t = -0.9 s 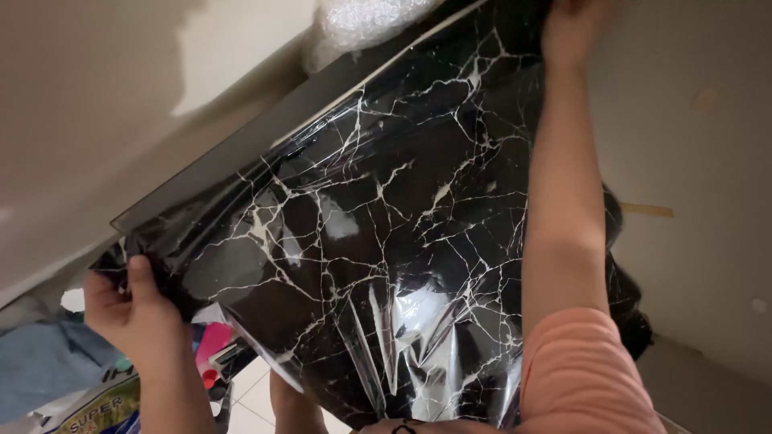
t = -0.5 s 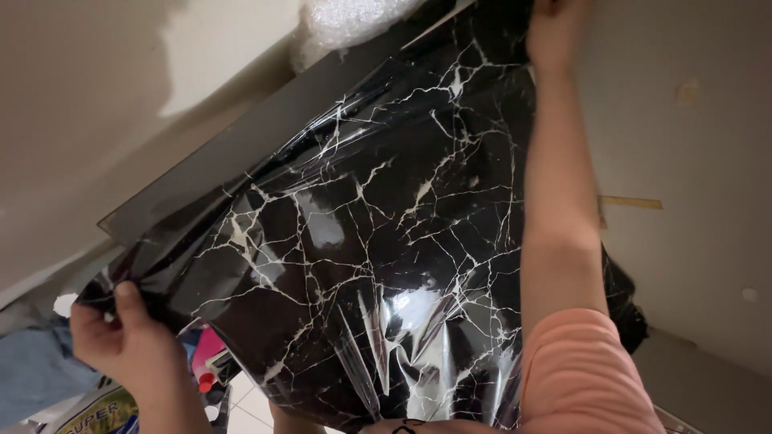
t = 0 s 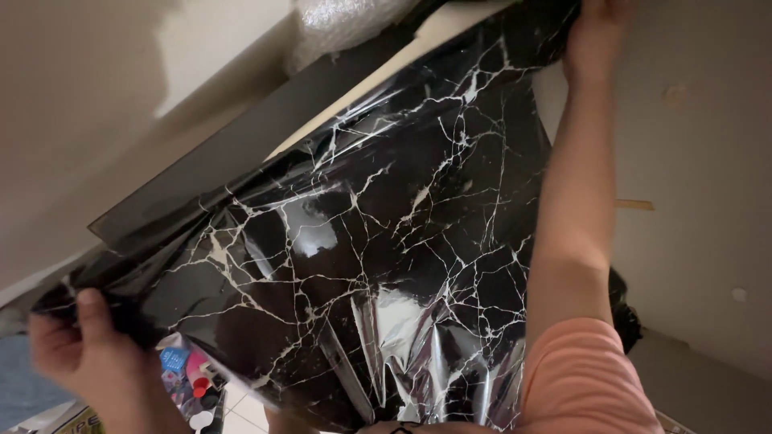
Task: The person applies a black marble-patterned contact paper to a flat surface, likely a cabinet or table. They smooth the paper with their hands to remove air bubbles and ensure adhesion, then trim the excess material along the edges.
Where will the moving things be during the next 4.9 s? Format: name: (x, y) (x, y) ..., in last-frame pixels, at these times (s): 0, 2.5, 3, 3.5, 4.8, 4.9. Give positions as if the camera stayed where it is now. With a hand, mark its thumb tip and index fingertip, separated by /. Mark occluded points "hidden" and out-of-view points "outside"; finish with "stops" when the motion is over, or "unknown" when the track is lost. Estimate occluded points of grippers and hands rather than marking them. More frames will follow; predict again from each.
black marble-patterned contact paper: (401, 241) (423, 233) (412, 251) (397, 298) (405, 304) (401, 306)
left hand: (90, 292)/(80, 283) (142, 315)/(134, 310) (114, 296)/(108, 293) (119, 307)/(110, 303) (136, 265)/(133, 275) (136, 270)/(129, 278)

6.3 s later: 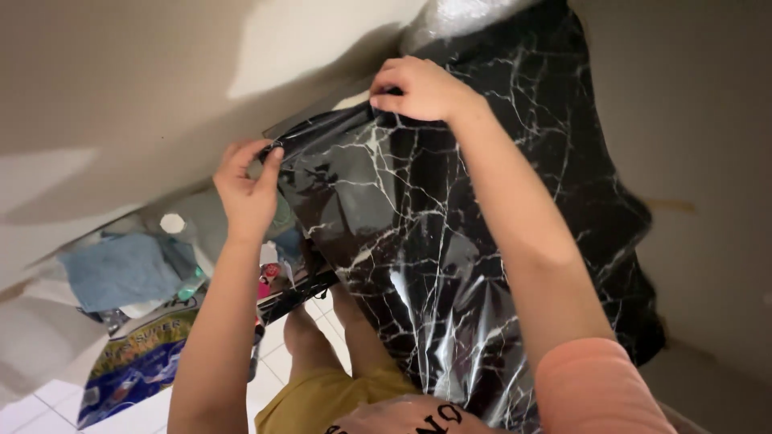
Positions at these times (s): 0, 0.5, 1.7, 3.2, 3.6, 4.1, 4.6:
black marble-patterned contact paper: (473, 211) (465, 206) (463, 209) (471, 211) (461, 205) (456, 208) (461, 202)
left hand: (279, 151)/(269, 143) (267, 146)/(261, 138) (279, 147)/(265, 129) (278, 117)/(277, 119) (272, 118)/(271, 117) stops
right hand: (376, 107)/(376, 97) (376, 107)/(371, 93) (318, 226)/(323, 226) (328, 221)/(318, 210) (318, 199)/(314, 192) (295, 117)/(298, 110) (301, 106)/(297, 106)

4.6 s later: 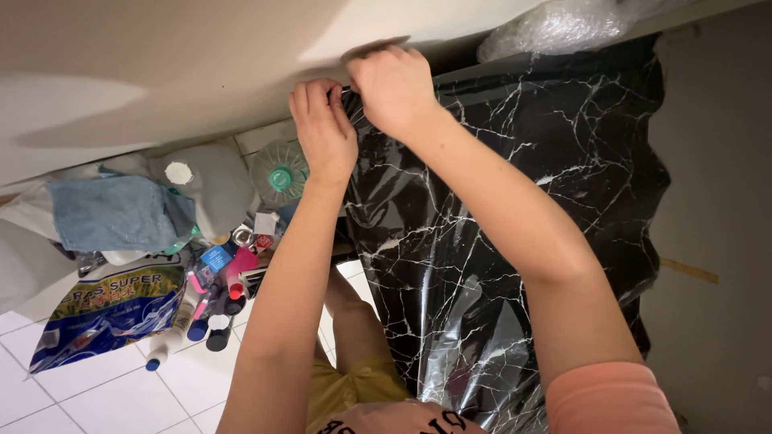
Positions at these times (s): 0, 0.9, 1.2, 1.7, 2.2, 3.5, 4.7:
black marble-patterned contact paper: (507, 223) (511, 224) (509, 229) (517, 225) (516, 231) (523, 229) (520, 219)
left hand: (336, 93)/(336, 89) (335, 93)/(334, 91) (335, 92)/(331, 83) (347, 104)/(346, 93) (377, 98)/(372, 78) (380, 96)/(377, 85) (377, 93)/(370, 83)
right hand: (370, 87)/(366, 87) (395, 87)/(382, 79) (390, 83)/(381, 78) (406, 87)/(393, 79) (396, 87)/(389, 72) (402, 76)/(409, 73) (418, 69)/(419, 64)

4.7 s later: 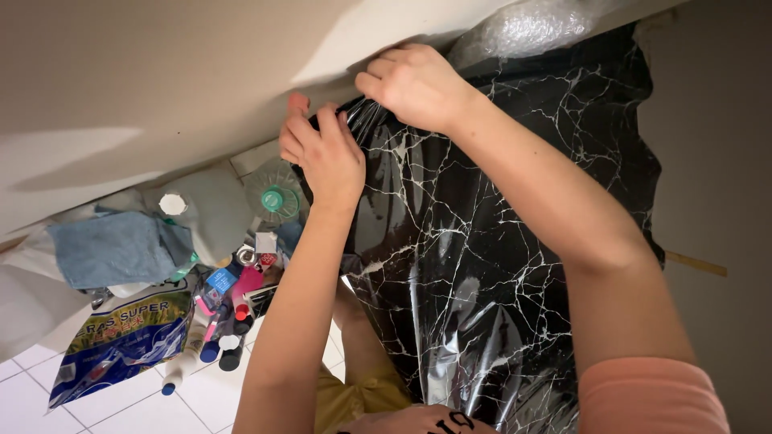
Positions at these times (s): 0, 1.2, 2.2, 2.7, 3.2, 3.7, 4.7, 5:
black marble-patterned contact paper: (495, 229) (517, 234) (531, 229) (532, 232) (527, 231) (533, 231) (522, 240) (522, 237)
left hand: (342, 117)/(334, 108) (314, 117)/(306, 111) (504, 53)/(480, 53) (502, 77)/(472, 72) (498, 54)/(474, 42) (491, 67)/(459, 56) (434, 83)/(414, 88) (415, 90)/(398, 76)
right hand: (379, 91)/(378, 86) (363, 267)/(365, 220) stops

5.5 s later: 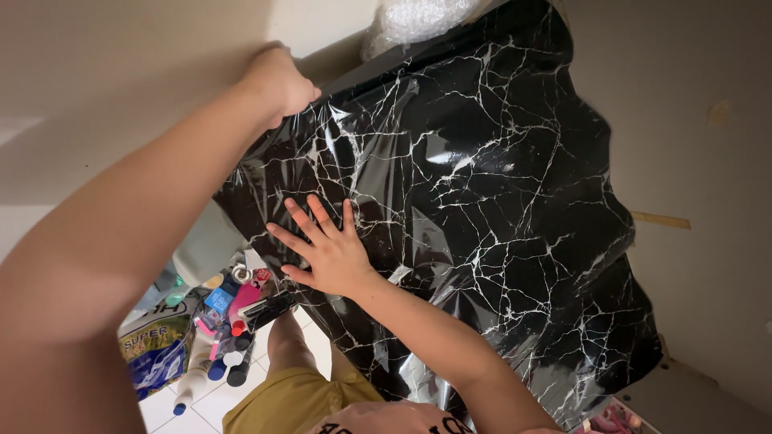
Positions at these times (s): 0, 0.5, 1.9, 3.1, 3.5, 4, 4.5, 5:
black marble-patterned contact paper: (446, 219) (445, 215) (449, 209) (450, 209) (450, 209) (454, 206) (444, 201) (440, 198)
left hand: (318, 88)/(296, 79) (330, 78)/(302, 78) (327, 78)/(312, 65) (351, 59)/(338, 58) (355, 59)/(350, 63) (366, 65)/(375, 41) (364, 56)/(344, 49) (363, 70)/(351, 59)
right hand: (284, 269)/(271, 226) (284, 268)/(269, 224) (283, 268)/(268, 225) (283, 264)/(268, 220) (286, 261)/(272, 219) (284, 272)/(272, 226) (341, 155)/(340, 106) (332, 164)/(358, 105)

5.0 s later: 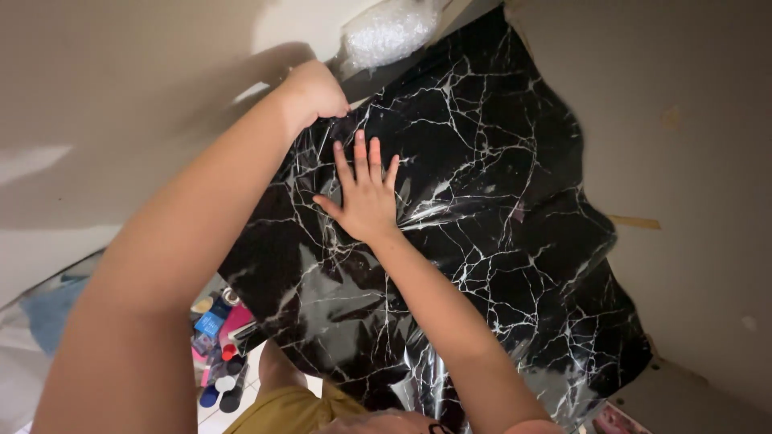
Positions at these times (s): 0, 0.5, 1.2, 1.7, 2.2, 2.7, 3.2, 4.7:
black marble-patterned contact paper: (422, 227) (423, 226) (427, 218) (431, 217) (429, 222) (426, 222) (427, 219) (436, 210)
left hand: (344, 109)/(332, 99) (350, 111)/(331, 94) (351, 95)/(345, 92) (362, 97)/(354, 93) (362, 87)/(350, 92) (358, 94)/(351, 98) (353, 79)/(351, 82) (407, 50)/(387, 37)

